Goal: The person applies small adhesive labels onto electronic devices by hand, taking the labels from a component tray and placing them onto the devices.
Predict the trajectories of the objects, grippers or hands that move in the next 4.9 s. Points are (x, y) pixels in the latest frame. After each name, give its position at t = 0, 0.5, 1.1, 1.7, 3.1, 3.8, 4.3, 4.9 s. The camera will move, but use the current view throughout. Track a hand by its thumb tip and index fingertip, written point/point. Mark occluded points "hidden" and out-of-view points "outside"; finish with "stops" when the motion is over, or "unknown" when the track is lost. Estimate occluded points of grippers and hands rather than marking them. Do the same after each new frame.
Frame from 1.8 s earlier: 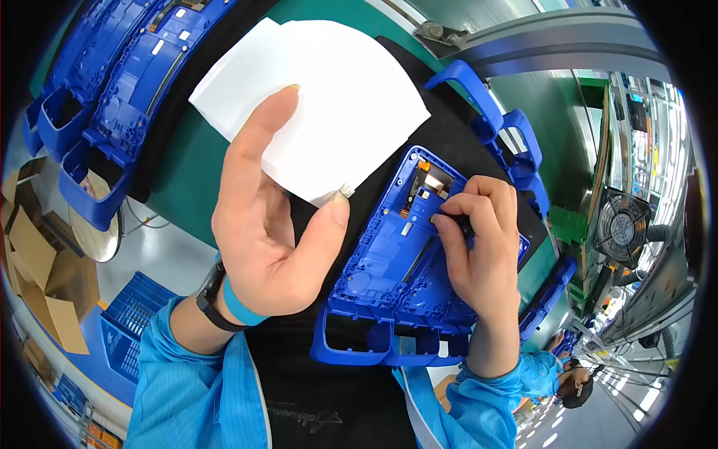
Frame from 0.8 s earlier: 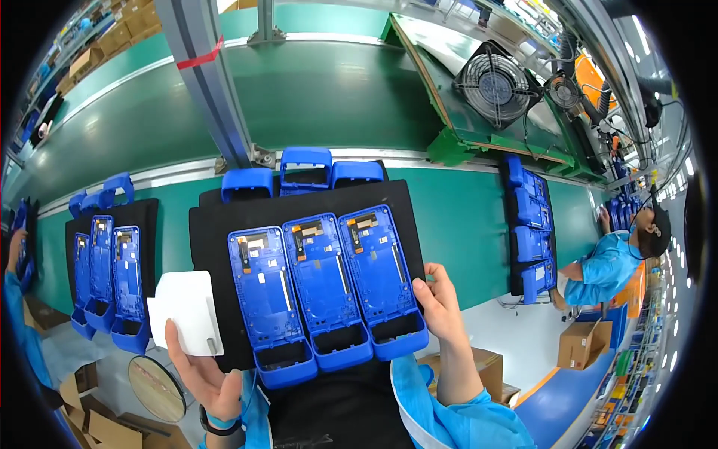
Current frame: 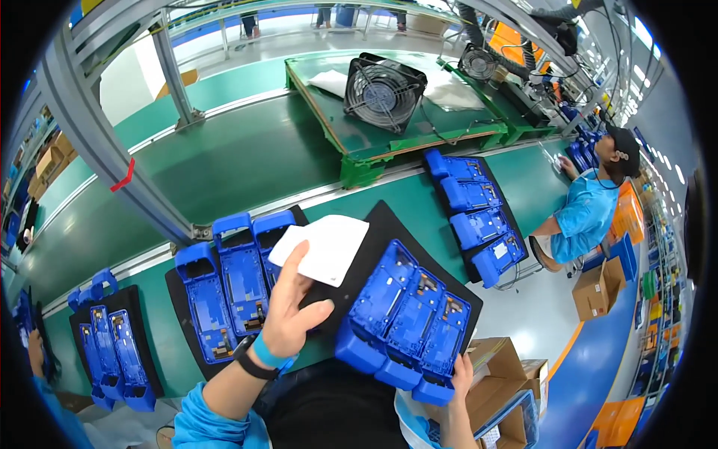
white label backing sheets: (322, 249) (298, 255) (213, 298) (227, 315) (189, 300) (171, 320) stops
black foam tray with three blue device housings: (406, 309) (408, 260) (434, 251) (462, 227) stops
left hand: (329, 306)/(308, 241) (304, 319)/(282, 249) (225, 358)/(195, 295) (230, 356)/(214, 318) (197, 332)/(177, 300) (180, 347)/(157, 327) stops
right hand: (457, 355)/(452, 347) (433, 314)/(427, 306) (466, 299)/(462, 288) (515, 277)/(509, 280) (296, 321)/(285, 322) (308, 301)/(303, 301) (309, 301)/(304, 300) (318, 300)/(311, 297)

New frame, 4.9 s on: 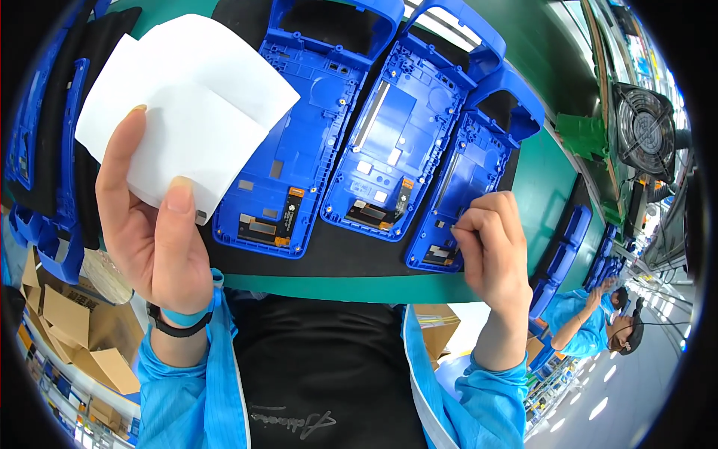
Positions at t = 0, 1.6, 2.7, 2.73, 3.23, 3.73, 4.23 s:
white label backing sheets: (186, 112) (191, 116) (347, 161) (344, 162) (161, 112) (170, 112) (179, 116)
left hand: (168, 190)/(129, 115) (166, 192)/(136, 116) (321, 246)/(354, 166) (318, 245)/(349, 165) (171, 177)/(133, 126) (176, 187)/(126, 133) (176, 186)/(123, 122)
right hand: (460, 228)/(466, 225) (463, 245)/(467, 240) (355, 284)/(349, 269) (356, 286)/(351, 275) (414, 201)/(418, 202) (410, 197)/(410, 193) (411, 193)/(417, 185)

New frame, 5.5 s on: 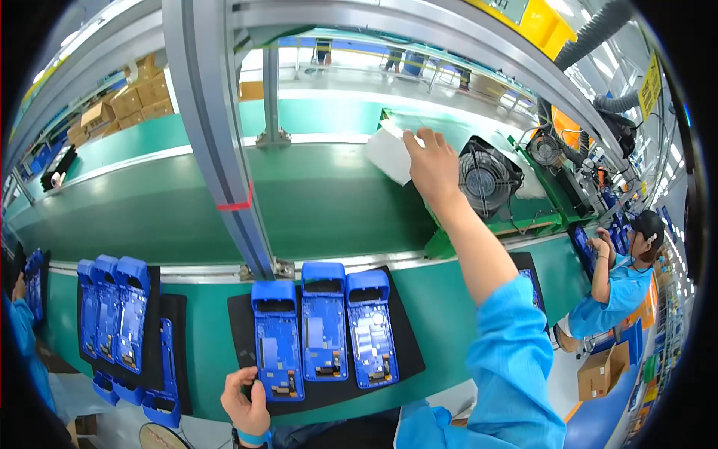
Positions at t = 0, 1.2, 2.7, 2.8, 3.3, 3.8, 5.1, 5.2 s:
white label backing sheets: (392, 153) (431, 153) stops
left hand: (257, 384)/(251, 371) (331, 426)/(335, 412) (404, 429)/(409, 423) (408, 431)/(413, 424) (412, 429)/(415, 423) (415, 432)/(413, 427) (404, 428)/(405, 421) (405, 428)/(405, 421)
right hand: (423, 150)/(415, 136) (479, 430)/(488, 428) outside outside outside outside outside outside

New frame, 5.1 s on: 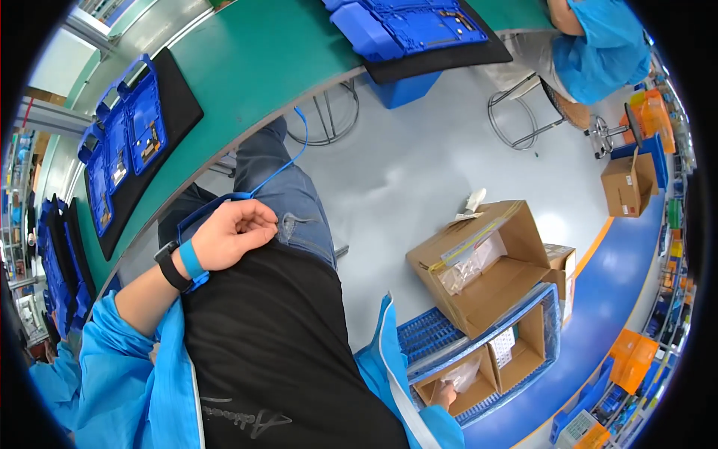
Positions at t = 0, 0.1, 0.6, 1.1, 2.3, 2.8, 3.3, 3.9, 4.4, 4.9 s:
stack of silver-grey adhesive pad sheets: hidden hidden (486, 446) hidden (84, 165) (95, 171) (88, 201) (100, 201) (95, 205) (105, 237)
left hand: (270, 234)/(275, 224) (269, 233)/(274, 223) (258, 225)/(267, 211) (200, 240)/(214, 214) (75, 184)/(59, 180) (84, 202)/(84, 189) (78, 223)/(100, 191) (93, 214)/(99, 187) (97, 217)/(94, 195) (106, 248)/(100, 230)
right hand: (449, 377)/(449, 384) (456, 381)/(455, 388) (536, 428)/(527, 444) unknown

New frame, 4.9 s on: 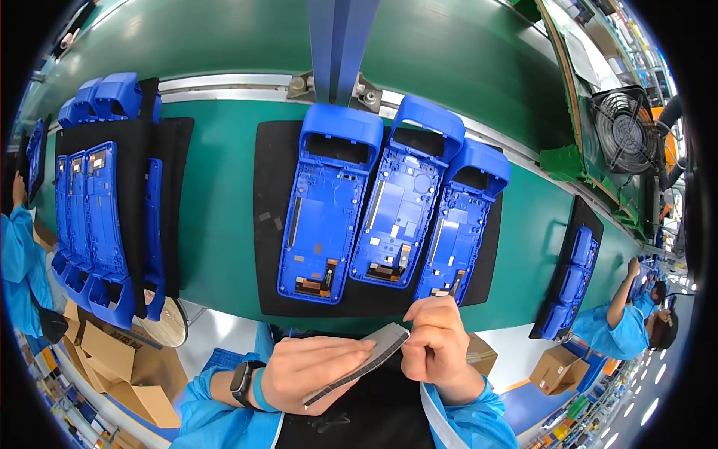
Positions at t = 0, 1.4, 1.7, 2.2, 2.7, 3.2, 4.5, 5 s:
stack of silver-grey adhesive pad sheets: (361, 361) (262, 319) (250, 281) (253, 276) (260, 277) (248, 289) (222, 318) (223, 324)
left hand: (355, 370)/(360, 356) (225, 348)/(201, 299) (202, 302)/(198, 262) (209, 299)/(205, 256) (215, 302)/(208, 257) (198, 312)/(200, 266) (188, 330)/(200, 290) (186, 329)/(198, 290)
right hand: (403, 332)/(409, 334) (409, 252)/(412, 252) (397, 241)/(397, 238) (400, 238)/(398, 236) (407, 238)/(405, 233) (404, 250)/(399, 243) (343, 270)/(333, 261) (394, 280)/(387, 275)

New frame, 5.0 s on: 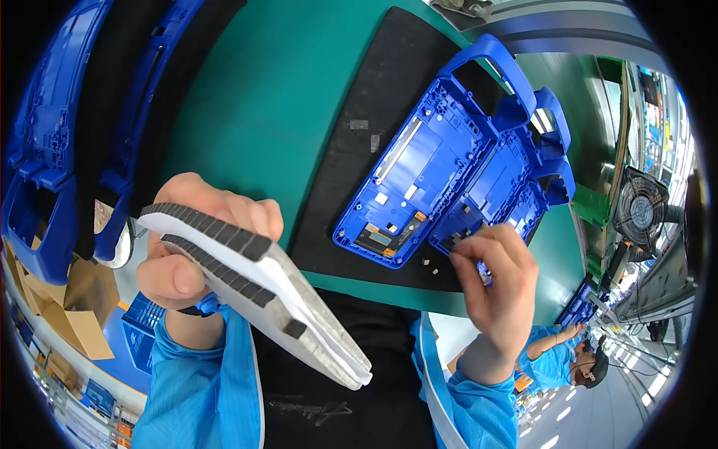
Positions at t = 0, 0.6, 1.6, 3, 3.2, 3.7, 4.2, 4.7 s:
stack of silver-grey adhesive pad sheets: (263, 292) (265, 292) (261, 289) (263, 287) (274, 286) (300, 303) (332, 274) (368, 193)
left hand: (177, 294)/(217, 218) (178, 299)/(222, 225) (179, 309)/(223, 224) (184, 307)/(260, 253) (198, 308)/(276, 260) (221, 300)/(263, 262) (257, 254)/(307, 217) (312, 169)/(338, 123)
right hand: (460, 255)/(463, 248) (438, 264)/(441, 264) (441, 267)/(442, 265) (418, 202)/(415, 195) (422, 203)/(425, 191) (464, 272)/(467, 268) (449, 270)/(454, 268) (506, 283)/(505, 288)

